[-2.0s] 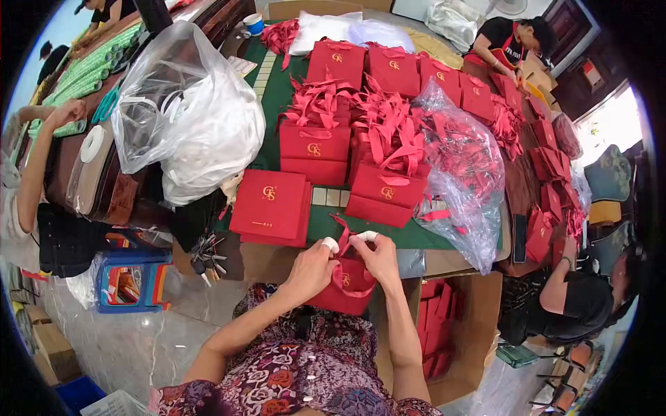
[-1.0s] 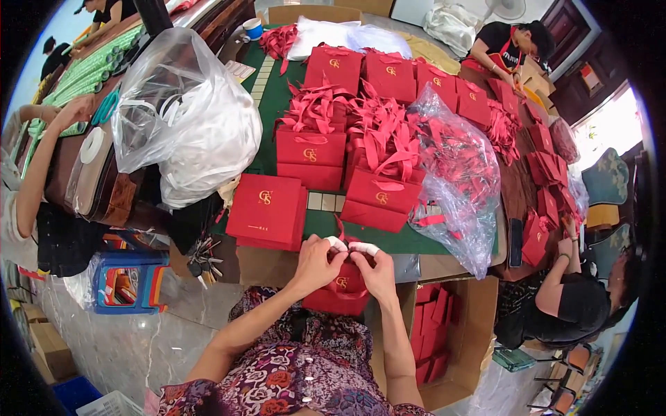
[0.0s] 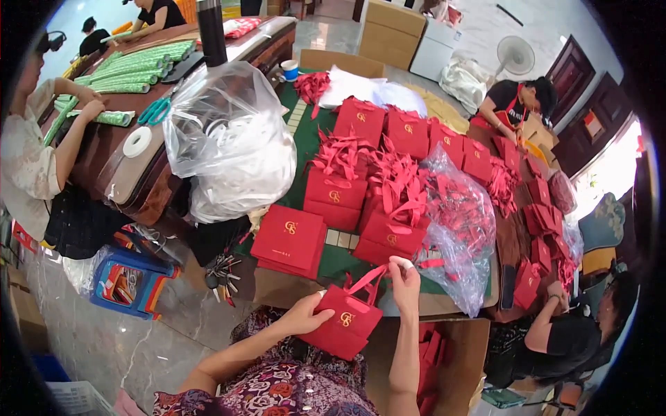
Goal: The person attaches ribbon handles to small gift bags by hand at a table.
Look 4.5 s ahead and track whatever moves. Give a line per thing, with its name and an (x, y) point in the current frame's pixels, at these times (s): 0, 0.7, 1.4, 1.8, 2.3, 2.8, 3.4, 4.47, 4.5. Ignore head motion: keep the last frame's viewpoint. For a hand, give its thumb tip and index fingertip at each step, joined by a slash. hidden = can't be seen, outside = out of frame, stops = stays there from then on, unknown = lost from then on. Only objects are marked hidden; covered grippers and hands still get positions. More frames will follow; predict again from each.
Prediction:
red gift bag with gold logo: (342, 322) (337, 198) (332, 192) (335, 198) stops
red gift bag with gold logo: (288, 237) (288, 237) (292, 245) (299, 253) (340, 294) (344, 294) (347, 300) (346, 307) (347, 308)
red ribbon handle: (357, 305) hidden hidden (337, 189) stops
red ribbon handle: (431, 263) (431, 263) (431, 263) (431, 263) (431, 263) (438, 266) (426, 283) stops
left hand: (332, 313)/(334, 294) (304, 250)/(297, 233) (300, 280)/(307, 256) (310, 289)/(317, 275) (330, 323)/(342, 314) (347, 300)/(353, 284) (353, 291)/(355, 271) (357, 294)/(359, 285) (358, 295)/(359, 286)
right hand: (394, 262)/(391, 262) (371, 207)/(374, 199) (345, 197)/(352, 180) (342, 245)/(347, 241) (370, 295)/(376, 288) (419, 269)/(424, 266) (368, 287)/(369, 284) (377, 283)/(378, 281) (378, 283)/(379, 281)

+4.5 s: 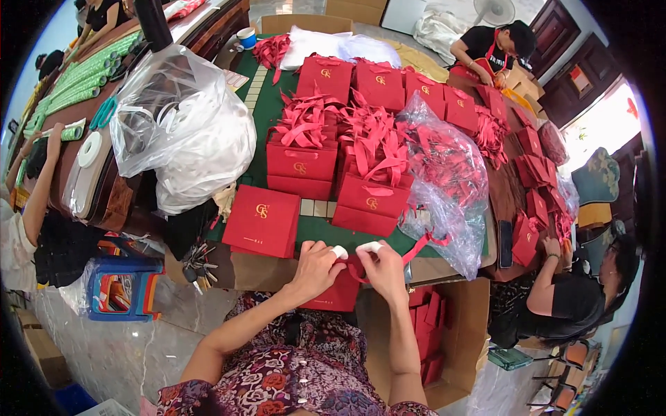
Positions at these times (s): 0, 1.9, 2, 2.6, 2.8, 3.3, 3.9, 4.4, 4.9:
red gift bag with gold logo: (332, 283) (329, 273) (329, 273) (329, 273) (329, 273) (334, 277) (335, 280) (340, 281) (348, 278)
red ribbon handle: (414, 251) (347, 256) (347, 256) (351, 261) (349, 260) (359, 263) (361, 266) (366, 265) (365, 262)
left hand: (343, 267)/(343, 257) (337, 272)/(338, 261) (335, 272)/(337, 261) (319, 285)/(317, 277) (318, 289)/(313, 276) (316, 278)/(316, 254) (315, 261)/(316, 254) (321, 262)/(320, 259) (326, 264)/(327, 259)
right hand: (362, 252)/(363, 250) (345, 278)/(349, 273) (340, 280)/(343, 275) (325, 290)/(325, 279) (327, 287)/(328, 279) (333, 263)/(335, 256) (331, 264)/(333, 258) (330, 267)/(333, 261) (332, 268)/(339, 259)

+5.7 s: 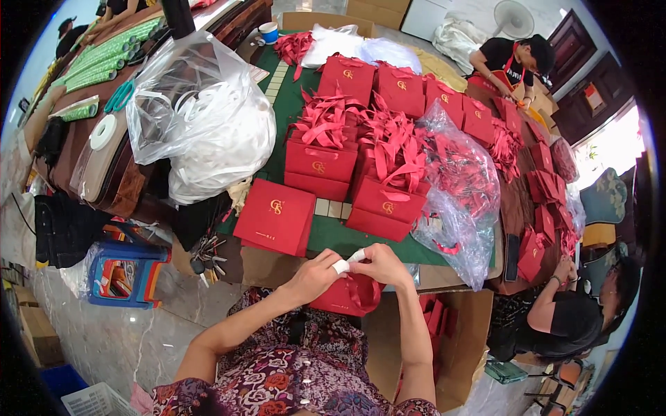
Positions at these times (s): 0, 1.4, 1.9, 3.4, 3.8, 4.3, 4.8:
red gift bag with gold logo: (346, 291) (344, 294) (345, 291) (329, 171) (321, 180) (311, 175) (307, 175)
red gift bag with gold logo: (275, 216) (275, 216) (275, 216) (275, 216) (278, 220) (279, 225) (311, 258)
red ribbon handle: (360, 298) (351, 296) (352, 294) (337, 156) (321, 171) (314, 163) (308, 161)
left hand: (344, 278)/(343, 269) (352, 255)/(348, 248) (353, 258)/(350, 249) (281, 208)/(263, 181) (278, 233)/(250, 202) (252, 227)/(245, 212) (277, 241)/(275, 226)
right hand: (350, 266)/(349, 264) (363, 254)/(364, 244) (361, 251)/(360, 248) (360, 184)/(370, 180) (342, 185)/(354, 171) (338, 169)/(344, 159) (325, 267)/(334, 242)

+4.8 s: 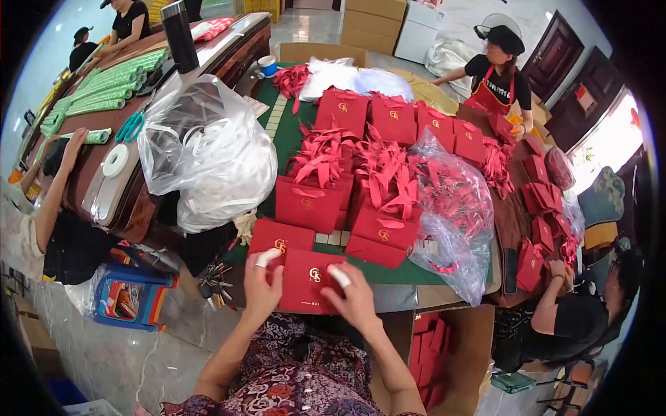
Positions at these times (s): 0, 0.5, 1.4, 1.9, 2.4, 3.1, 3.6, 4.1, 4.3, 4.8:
red gift bag with gold logo: (311, 282) (339, 299) (344, 297) (341, 299) (340, 298) (339, 305) (329, 305) (337, 306) (338, 293) (335, 292)
red ribbon handle: (443, 268) (443, 268) (442, 267) (413, 272) (406, 271) (413, 270) (409, 272) (372, 297) (380, 285) (376, 284)
left hand: (279, 267)/(277, 254) (333, 302)/(335, 285) (351, 290)/(347, 263) (351, 290)/(351, 272) (346, 283)/(353, 273) (358, 292)/(354, 280) (357, 305)/(358, 298) (354, 296)/(351, 286) (348, 277)/(346, 266) (317, 275)/(318, 259)
right hand: (325, 291)/(333, 267) (348, 331)/(350, 300) (422, 274)/(425, 272) (361, 283)/(366, 281) (360, 285)/(366, 281) (367, 279)/(368, 276) (363, 294)/(360, 293) (380, 269)/(380, 267) (408, 277)/(409, 276) (407, 270)/(411, 270)

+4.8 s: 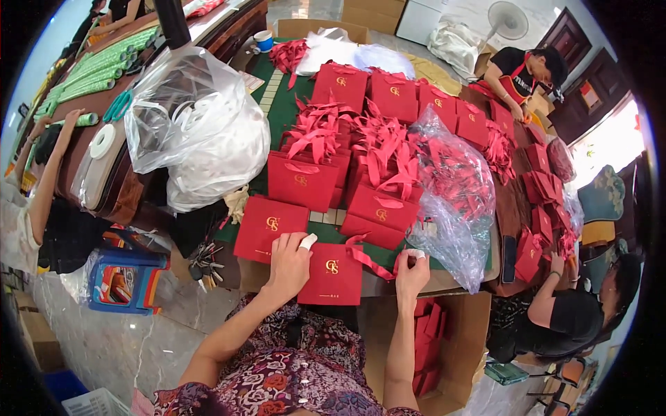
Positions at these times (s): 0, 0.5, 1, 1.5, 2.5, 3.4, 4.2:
red gift bag with gold logo: (331, 275) (338, 279) (340, 287) (344, 288) (345, 290) (342, 290) (339, 296)
red ribbon handle: (374, 266) (362, 255) (369, 265) (372, 269) (370, 268) (371, 252) (359, 297)
left hand: (312, 255)/(313, 239) (326, 268)/(324, 246) (323, 264)/(326, 258) (324, 264)/(328, 261) (328, 269)/(331, 267) (334, 279)/(335, 267) (340, 282)/(337, 274)
right hand: (406, 253)/(409, 253) (343, 271)/(345, 265) (336, 272)/(338, 267) (341, 275)/(342, 272) (341, 278)/(342, 276) (351, 268)/(353, 262) (357, 252)/(358, 255)

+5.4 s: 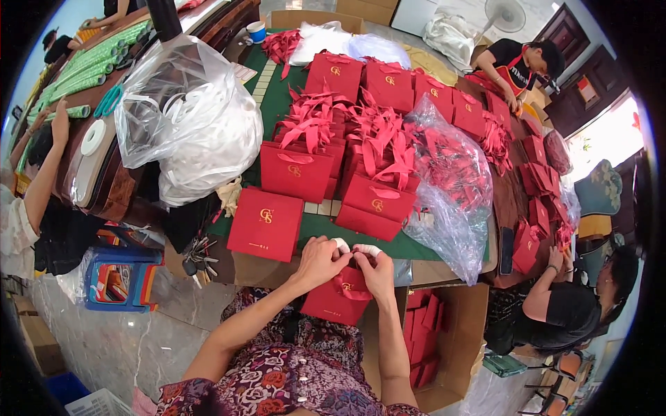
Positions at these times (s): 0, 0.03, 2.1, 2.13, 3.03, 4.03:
red gift bag with gold logo: (337, 294) (337, 294) (329, 266) (330, 265) (331, 266) (332, 276)
red ribbon handle: (354, 294) (354, 294) (338, 220) stops
red ribbon handle: hidden hidden (417, 222) (418, 221) (379, 248) (397, 245)
left hand: (348, 256)/(343, 255) (348, 256)/(343, 255) (346, 305)/(355, 275) (348, 306)/(357, 275) (350, 280)/(350, 280) (339, 259)/(340, 244)
right hand: (358, 253)/(356, 248) (358, 253)/(356, 247) (406, 233)/(411, 228) (408, 230)/(412, 227) (363, 276)/(366, 272) (355, 260)/(358, 256)

